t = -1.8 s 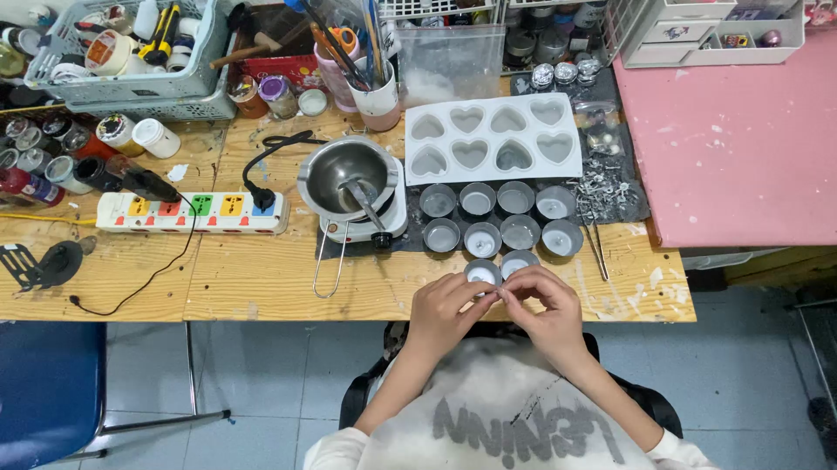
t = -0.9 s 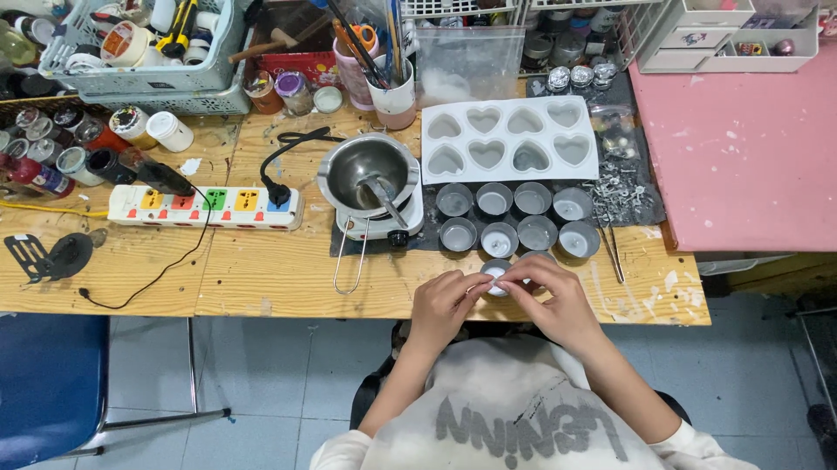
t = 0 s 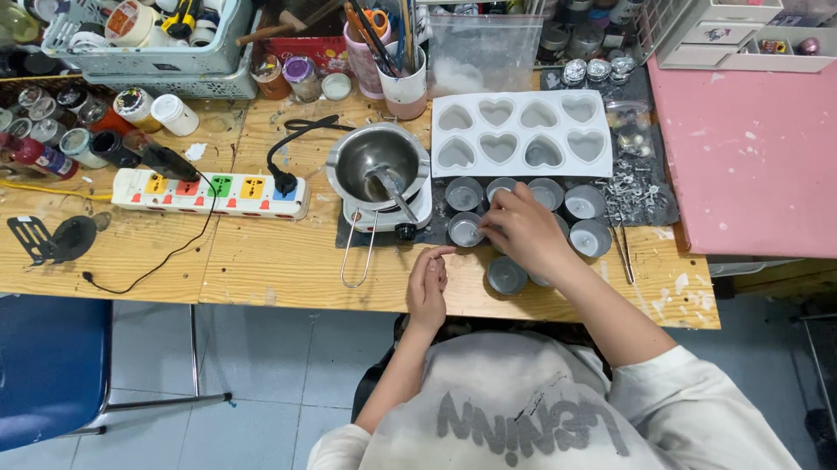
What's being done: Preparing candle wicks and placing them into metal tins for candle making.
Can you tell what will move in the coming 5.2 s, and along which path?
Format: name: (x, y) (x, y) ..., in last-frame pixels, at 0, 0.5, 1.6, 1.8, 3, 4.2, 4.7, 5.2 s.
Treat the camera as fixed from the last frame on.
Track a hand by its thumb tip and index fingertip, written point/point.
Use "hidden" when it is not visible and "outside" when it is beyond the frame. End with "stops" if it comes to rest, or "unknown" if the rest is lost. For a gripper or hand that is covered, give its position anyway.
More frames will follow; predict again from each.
candle wick with metal tab: hidden hidden (495, 265) (501, 267) (531, 284) (502, 191) stops
left hand: (435, 260)/(452, 252) (431, 261)/(448, 251) (486, 284)/(493, 245) (494, 283)/(504, 247) (522, 290)/(531, 276) (477, 266)/(477, 264) (475, 266)/(476, 263) (609, 228)/(604, 218)
right hand: (483, 237)/(485, 230) (470, 230)/(472, 225) (494, 276)/(507, 263) (511, 272)/(509, 265) (548, 291)/(546, 284) (506, 195)/(509, 190) (520, 196)/(526, 188) (672, 180)/(678, 173)

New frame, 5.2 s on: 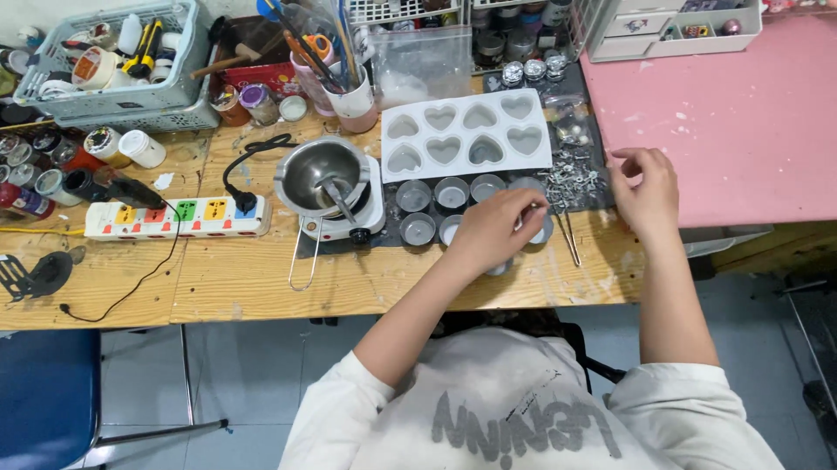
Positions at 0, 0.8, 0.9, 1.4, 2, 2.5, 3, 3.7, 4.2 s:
candle wick with metal tab: hidden hidden hidden (603, 171) (606, 170) (575, 171) (532, 195) (512, 182) (493, 187)
left hand: (543, 215)/(540, 207) (559, 172)/(560, 175) (561, 174)/(561, 174) (581, 175)/(588, 172) (597, 156)/(592, 149) (568, 180)/(571, 171) (519, 202)/(527, 192) (478, 208)/(473, 188) (462, 262)/(465, 245)
right hand: (611, 166)/(615, 158) (590, 183)/(586, 174) (592, 179)/(590, 173) (609, 170)/(611, 166) (608, 173)/(620, 171) (587, 171)/(602, 166) (543, 196)/(542, 189) (516, 184)/(521, 179) (499, 191)/(503, 185)

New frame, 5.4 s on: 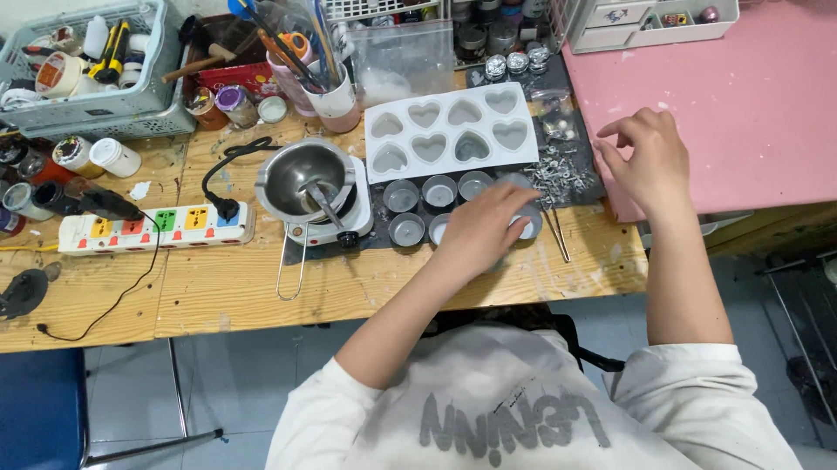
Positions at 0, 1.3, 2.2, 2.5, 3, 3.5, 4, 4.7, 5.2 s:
candle wick with metal tab: hidden (589, 162) (523, 208) (488, 231) (443, 227) (398, 195) stops
left hand: (526, 223)/(534, 196) (586, 174)/(591, 157) (516, 215)/(513, 205) (479, 241)/(476, 227) (433, 258)/(420, 238) (420, 266)/(417, 261) (419, 267)/(418, 261) (415, 262)/(419, 256) (487, 232)/(487, 223)
right hand: (599, 147)/(604, 140) (590, 169)/(592, 165) (535, 207)/(536, 201) (500, 230)/(499, 224) (451, 227)/(449, 222) (402, 198)/(407, 194) (401, 198)/(410, 196) (424, 184)/(420, 176) (497, 204)/(490, 201)

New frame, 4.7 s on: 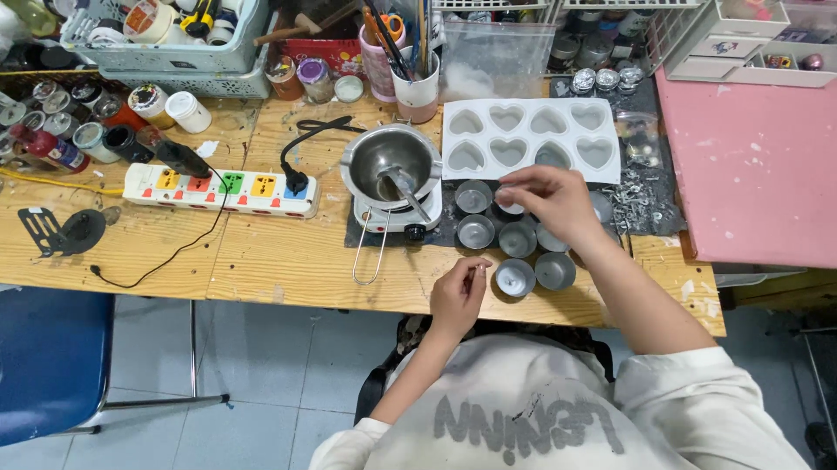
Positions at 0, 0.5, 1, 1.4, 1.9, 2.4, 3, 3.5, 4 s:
candle wick with metal tab: hidden hidden hidden hidden hidden hidden hidden (642, 218) (619, 207)
left hand: (483, 268)/(487, 263) (573, 251)/(571, 242) (613, 266)/(603, 260) (612, 218)/(618, 207) (610, 206)/(613, 204) (601, 209)/(605, 205) (620, 211)/(617, 203) (598, 205)/(606, 200) (606, 209)/(610, 201)
right hand: (511, 192)/(506, 182) (584, 224)/(576, 220) (614, 268)/(612, 261) (660, 215)/(665, 203) (617, 243)/(629, 247) (651, 231)/(660, 227) (611, 240)/(622, 229) (647, 221)/(652, 213) (625, 226)/(631, 200)

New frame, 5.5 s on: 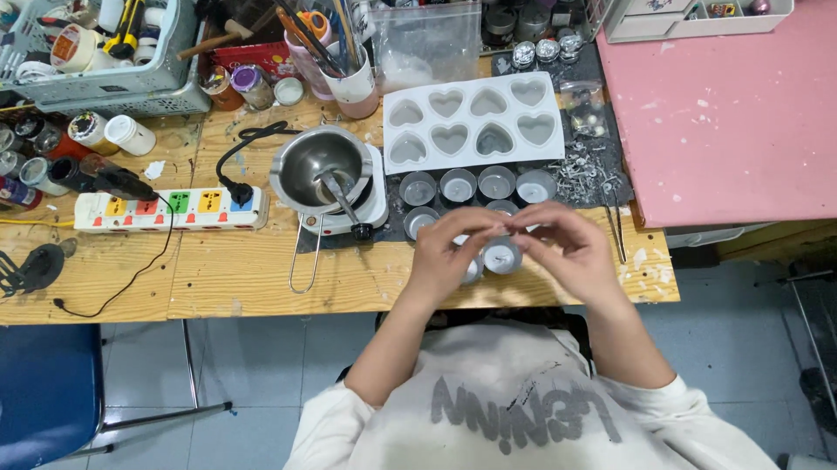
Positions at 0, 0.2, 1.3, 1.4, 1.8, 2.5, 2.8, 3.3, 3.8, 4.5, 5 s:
candle wick with metal tab: (507, 228) (515, 204) (504, 208) (500, 211) (501, 216) (501, 216) (498, 215) hidden hidden hidden hidden
left hand: (495, 232)/(499, 223) (510, 208)/(512, 194) (484, 232)/(479, 189) (478, 239)/(473, 199) (456, 252)/(449, 226) (456, 260)/(453, 235) (459, 258)/(454, 233) (531, 198)/(526, 191) (553, 161)/(562, 162) (558, 164)/(556, 166) (590, 159)/(579, 146)
right hand: (520, 243)/(519, 226) (521, 212)/(523, 189) (509, 213)/(513, 206) (507, 215)/(514, 208) (506, 219)/(511, 212) (505, 219)/(508, 214) (503, 217)/(507, 209) (615, 152)/(617, 146) (579, 175)/(583, 163) (597, 140)/(602, 139) (598, 147)/(598, 148)

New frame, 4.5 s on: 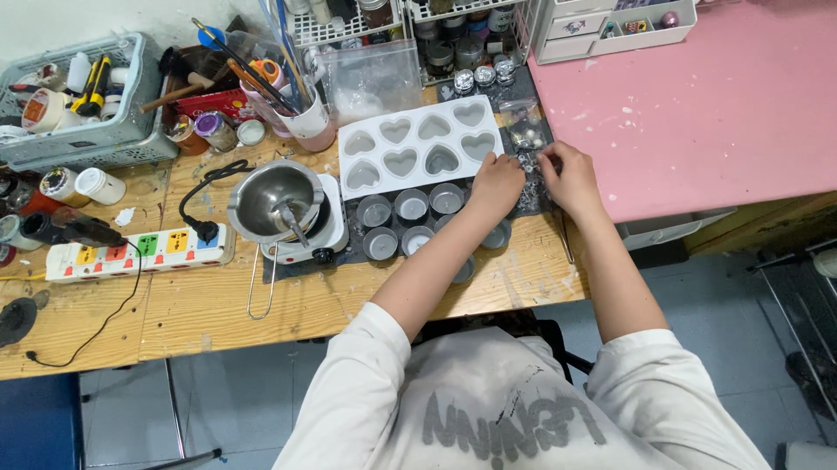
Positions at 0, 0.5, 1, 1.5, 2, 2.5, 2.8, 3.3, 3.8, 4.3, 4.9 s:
candle wick with metal tab: hidden (535, 164) (555, 160) (548, 161) (545, 162) (559, 167) (550, 176) (500, 206) (465, 234) (459, 234) (454, 235)
left hand: (511, 181)/(511, 183) (535, 173)/(525, 162) (531, 179)/(532, 156) (536, 157)/(542, 158) (532, 159)/(538, 163) (544, 162)/(540, 161) (536, 171)/(549, 175) (493, 216)/(495, 212) (464, 247)/(460, 234) (454, 246)/(451, 233) (449, 247)/(446, 231)
right hand: (540, 156)/(545, 154) (541, 162)/(541, 163) (570, 153)/(567, 155) (556, 159)/(555, 159) (554, 157)/(548, 163) (576, 160)/(571, 161) (566, 172)/(561, 175) (509, 204)/(511, 203) (482, 229)/(482, 227) (474, 236)/(473, 230) (469, 232)/(467, 226)

